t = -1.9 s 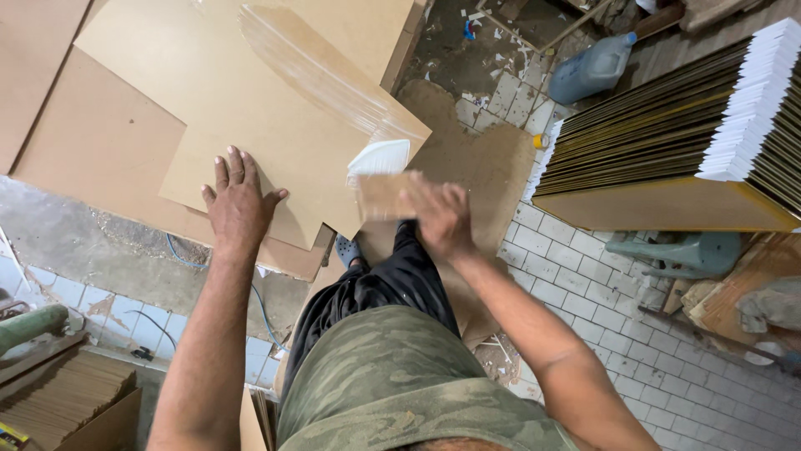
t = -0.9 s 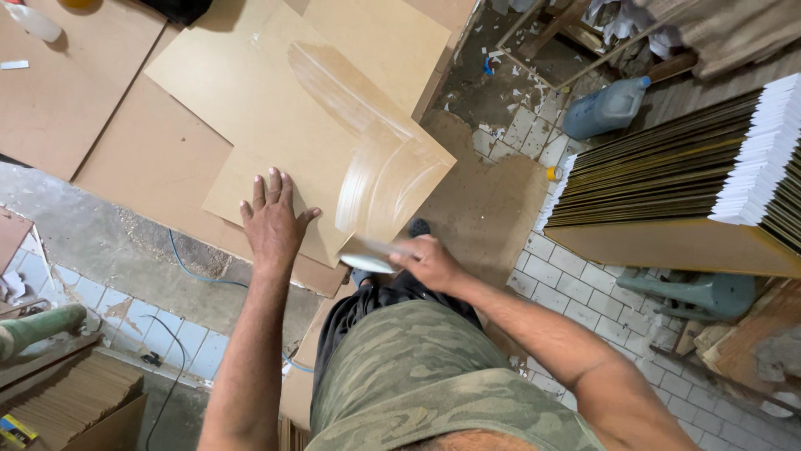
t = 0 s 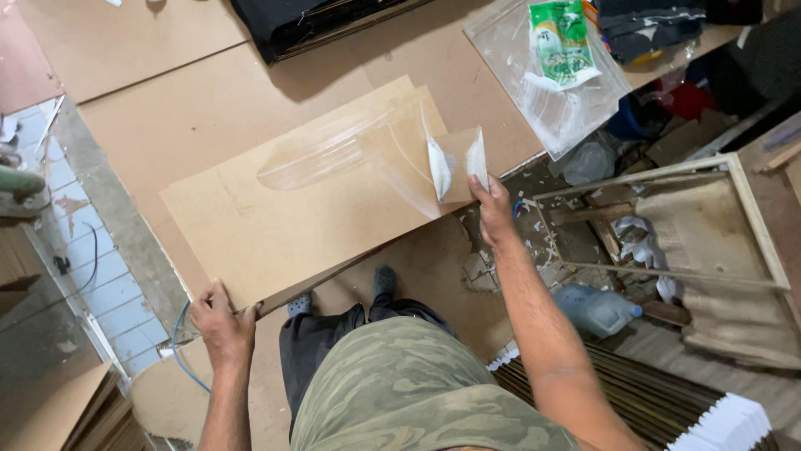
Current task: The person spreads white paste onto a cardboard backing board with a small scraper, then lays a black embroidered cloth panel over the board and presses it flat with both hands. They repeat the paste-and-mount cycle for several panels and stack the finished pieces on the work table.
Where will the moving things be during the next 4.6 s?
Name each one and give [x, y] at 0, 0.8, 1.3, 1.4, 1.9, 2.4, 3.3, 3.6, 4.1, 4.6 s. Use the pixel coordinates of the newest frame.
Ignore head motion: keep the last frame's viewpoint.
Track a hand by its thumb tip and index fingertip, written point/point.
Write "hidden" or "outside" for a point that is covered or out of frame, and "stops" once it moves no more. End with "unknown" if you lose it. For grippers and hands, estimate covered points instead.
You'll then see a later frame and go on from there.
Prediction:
small cardboard paste scraper: [458, 164] [401, 206] [402, 202] [322, 239] [401, 164] [238, 271] [373, 264] [450, 236] [504, 215] [475, 224]
tan cardboard backing board: [307, 194] [313, 194] [310, 196] [311, 196] [307, 197] [309, 196] [283, 208] [251, 235] [280, 200] [265, 190]
left hand: [259, 309]/[215, 282] [256, 309]/[224, 302] [256, 311]/[215, 294] [244, 306]/[217, 300] [193, 249]/[187, 248] [195, 250]/[190, 249] [151, 263]/[156, 263] [200, 361]/[194, 356] [332, 312]/[329, 312] [369, 282]/[374, 291]
right hand: [473, 176]/[466, 168] [427, 217]/[413, 207] [414, 206]/[414, 198] [339, 259]/[331, 246] [395, 172]/[401, 168] [252, 287]/[252, 274] [387, 279]/[383, 269] [464, 251]/[458, 241] [519, 231]/[512, 220] [489, 234]/[479, 229]

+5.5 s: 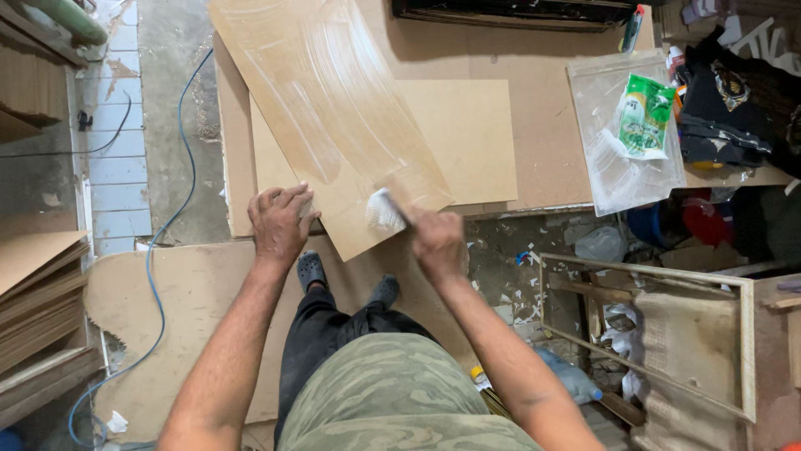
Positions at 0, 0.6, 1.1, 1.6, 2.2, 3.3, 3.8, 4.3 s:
small cardboard paste scraper: [394, 209] [327, 252] [499, 236] [506, 172] [465, 205] [354, 210] [571, 181] [595, 200]
tan cardboard backing board: [328, 106] [324, 108] [379, 165] [387, 145] [388, 144] [391, 145] [363, 154] [391, 138]
left hand: [317, 216]/[309, 194] [296, 215]/[307, 193] [378, 247]/[367, 196] [280, 222]/[252, 193] [275, 224]/[256, 213] [275, 223]/[254, 212] [266, 209]/[245, 196] [268, 205]/[248, 194]
right hand: [415, 216]/[412, 204] [355, 265]/[348, 253] [509, 252]/[505, 240] [526, 181]/[516, 175] [483, 228]/[474, 211] [374, 220]/[373, 218] [566, 196]/[567, 190] [581, 194]/[568, 197]

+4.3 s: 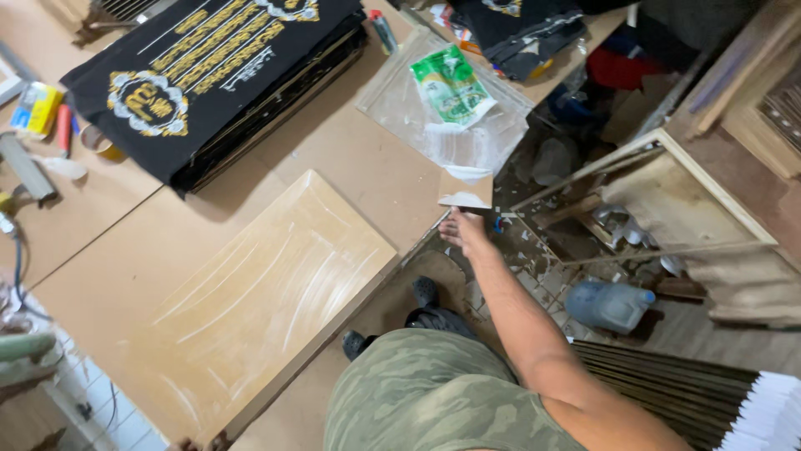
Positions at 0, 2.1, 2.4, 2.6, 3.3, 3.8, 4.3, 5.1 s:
black cloth panel with gold embroidery: [526, 13] outside outside outside [585, 133] [520, 225] [367, 333] [312, 386]
right hand: [446, 198]/[442, 205] [501, 5]/[508, 9] outside outside [603, 176]/[629, 162] [583, 253]/[597, 242] [541, 236]/[538, 226] [421, 230]/[420, 224]

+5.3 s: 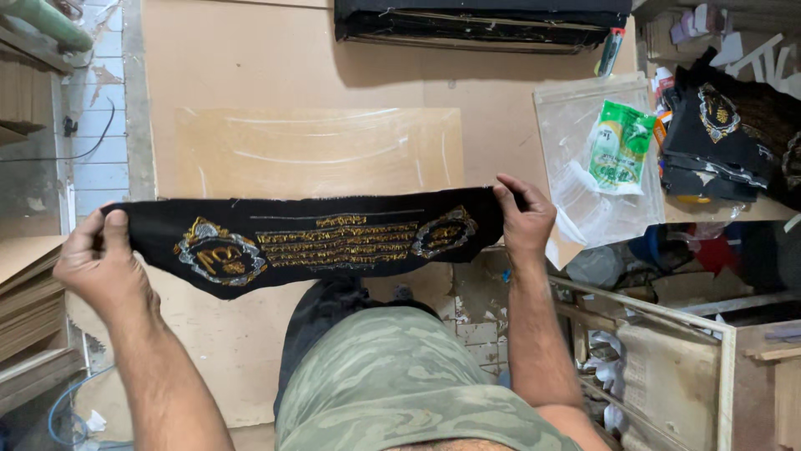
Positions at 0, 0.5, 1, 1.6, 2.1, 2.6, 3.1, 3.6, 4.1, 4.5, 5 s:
black cloth panel with gold embroidery: [335, 241] [333, 186] [333, 182] [331, 184] [338, 183] [341, 178] [340, 181] [334, 186] [337, 184] stops
left hand: [123, 217]/[109, 210] [176, 120]/[167, 112] [182, 119]/[173, 108] [181, 161]/[175, 159] [195, 165]/[183, 165] [197, 160]/[181, 164] [192, 162]/[185, 164] [184, 159]/[189, 166] [189, 198]/[183, 221] [186, 195]/[188, 207] [167, 105]/[178, 133]
right hand: [498, 188]/[502, 182] [457, 118]/[462, 118] [456, 112]/[460, 109] [474, 154]/[474, 152] [474, 157]/[469, 165] [470, 159]/[473, 164] [468, 161]/[474, 165] [475, 161]/[469, 176] [478, 185]/[480, 200] [478, 185]/[478, 193] [477, 184]/[477, 199]

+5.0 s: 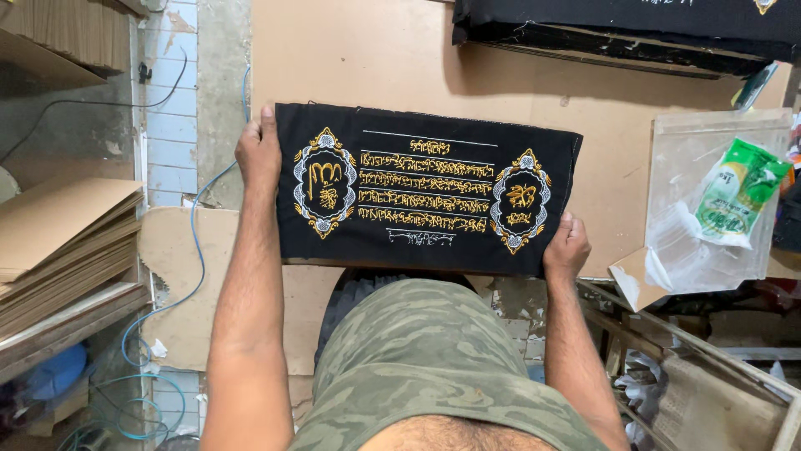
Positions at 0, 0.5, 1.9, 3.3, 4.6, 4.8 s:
left hand: [267, 101]/[272, 126] [270, 89]/[266, 109] [270, 196]/[261, 210] [354, 179]/[305, 123] [339, 212]/[290, 169] [337, 215]/[287, 170]
right hand: [568, 213]/[562, 226] [569, 214]/[563, 230] [569, 223]/[568, 229] [503, 180]/[555, 143] [505, 221]/[555, 186] [504, 222]/[556, 186]

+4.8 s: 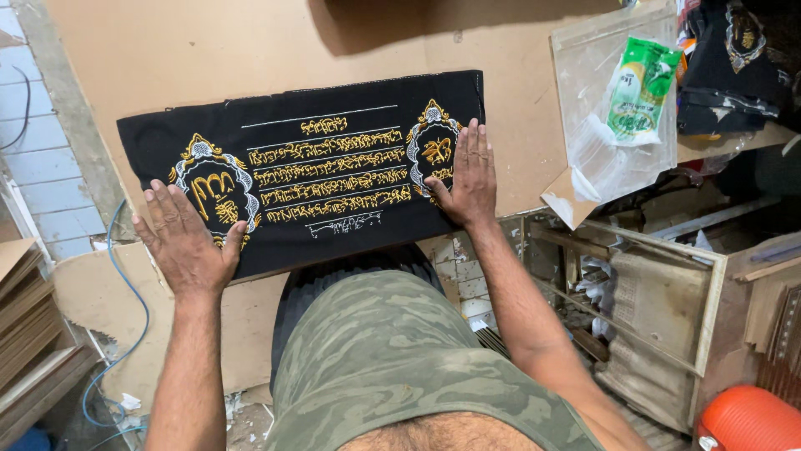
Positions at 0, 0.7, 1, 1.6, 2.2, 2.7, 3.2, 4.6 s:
left hand: [244, 223]/[167, 189] [240, 224]/[162, 186] [240, 224]/[162, 186] [389, 230]/[339, 175] [498, 225]/[479, 178] [494, 229]/[477, 180] [510, 227]/[459, 176] [460, 131]/[414, 82]
right hand: [425, 180]/[466, 129] [350, 216]/[374, 157] [383, 213]/[418, 155] [473, 161]/[503, 120] [419, 110]/[436, 47] [419, 106]/[430, 48] [450, 198]/[437, 164] [462, 45]/[468, 50]

